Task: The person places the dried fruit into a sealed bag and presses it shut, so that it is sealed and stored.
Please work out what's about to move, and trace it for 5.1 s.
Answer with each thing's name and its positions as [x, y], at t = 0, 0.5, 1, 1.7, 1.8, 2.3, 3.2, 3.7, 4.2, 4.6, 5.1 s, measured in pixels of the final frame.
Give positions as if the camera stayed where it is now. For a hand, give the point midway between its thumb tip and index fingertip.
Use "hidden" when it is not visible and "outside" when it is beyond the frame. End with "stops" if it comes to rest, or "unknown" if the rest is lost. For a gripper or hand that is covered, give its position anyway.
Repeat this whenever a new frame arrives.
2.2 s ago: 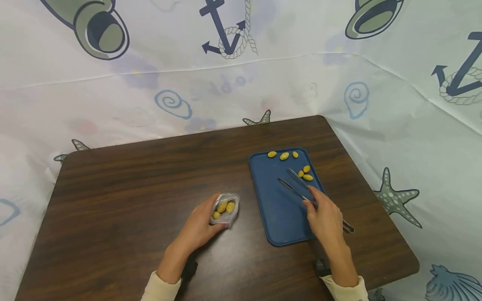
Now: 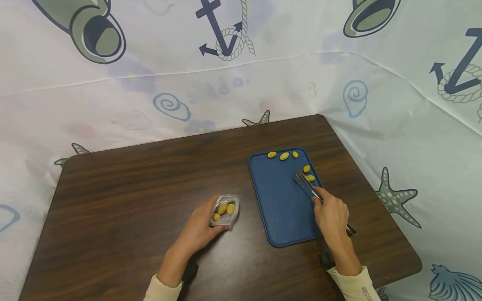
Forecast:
metal tongs: [323, 201] [321, 198] [318, 198] [315, 198] [314, 199] [307, 200] [291, 205] [280, 208] [271, 210] [264, 210] [262, 210]
yellow dried fruit: [298, 176] [290, 174] [283, 177] [279, 178] [278, 178] [269, 181] [252, 190] [242, 196] [232, 200] [226, 200] [225, 203]
right hand: [308, 191] [305, 191] [300, 192] [297, 193] [296, 193] [289, 195] [272, 202] [261, 207] [252, 209] [246, 209] [244, 209]

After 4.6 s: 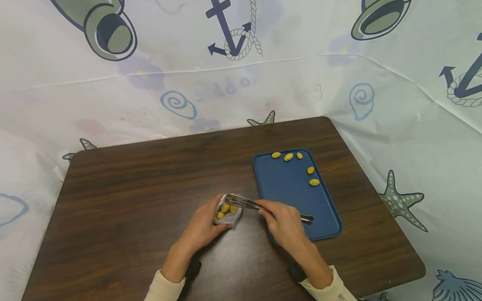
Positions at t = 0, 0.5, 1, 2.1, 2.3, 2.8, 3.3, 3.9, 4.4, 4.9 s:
metal tongs: [269, 209] [266, 209] [273, 208] [296, 201] [301, 201] [306, 201] [314, 202] [325, 202] [332, 204] [338, 208]
right hand: [251, 208] [249, 208] [256, 205] [280, 195] [284, 195] [290, 195] [299, 194] [310, 193] [318, 194] [324, 197]

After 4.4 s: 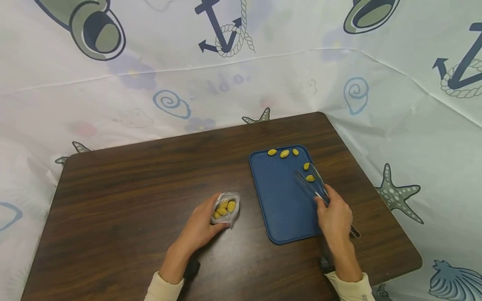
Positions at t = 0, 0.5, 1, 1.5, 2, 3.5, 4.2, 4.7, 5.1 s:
metal tongs: [328, 200] [334, 204] [334, 204] [328, 200] [322, 198] [303, 199] [299, 199] [290, 201] [285, 203]
yellow dried fruit: [310, 178] [310, 178] [309, 178] [297, 176] [289, 174] [269, 182] [263, 183] [255, 186] [249, 189]
right hand: [314, 190] [320, 193] [318, 193] [311, 192] [305, 191] [286, 194] [280, 194] [273, 197] [267, 199]

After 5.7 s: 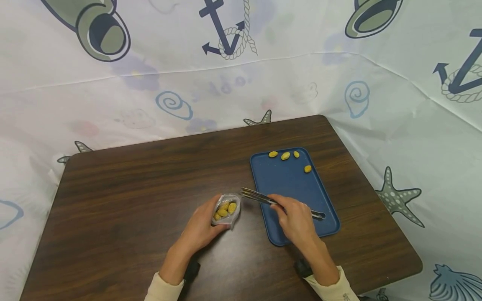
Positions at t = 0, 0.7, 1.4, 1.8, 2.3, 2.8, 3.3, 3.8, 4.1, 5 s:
metal tongs: [282, 204] [271, 207] [264, 209] [268, 205] [284, 198] [297, 194] [313, 190] [321, 187] [326, 188] [331, 194]
yellow dried fruit: [246, 192] [234, 200] [227, 204] [233, 205] stops
right hand: [263, 202] [253, 207] [246, 208] [251, 203] [266, 194] [283, 186] [299, 181] [307, 180] [313, 179] [318, 184]

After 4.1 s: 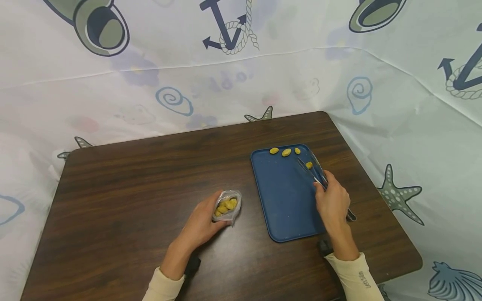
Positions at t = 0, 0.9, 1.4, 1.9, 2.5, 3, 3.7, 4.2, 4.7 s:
metal tongs: [326, 186] [331, 192] [328, 191] [326, 188] [316, 189] [310, 191] [301, 189] [293, 191] [284, 195]
yellow dried fruit: [309, 166] [311, 167] [305, 166] [299, 163] [286, 166] [278, 169] [268, 172] [259, 177] [249, 185]
right hand: [314, 176] [318, 181] [314, 181] [310, 179] [300, 181] [294, 184] [285, 185] [277, 188] [266, 195]

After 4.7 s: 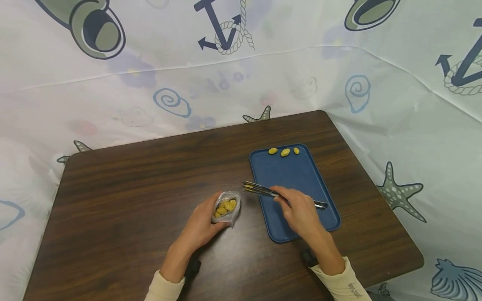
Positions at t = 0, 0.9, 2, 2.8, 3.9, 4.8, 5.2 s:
metal tongs: [284, 195] [268, 202] [281, 194] [291, 186] [306, 170] [311, 169] [310, 171]
yellow dried fruit: [249, 186] [231, 198] stops
right hand: [266, 195] [250, 203] [263, 192] [274, 181] [290, 165] [296, 162] [296, 163]

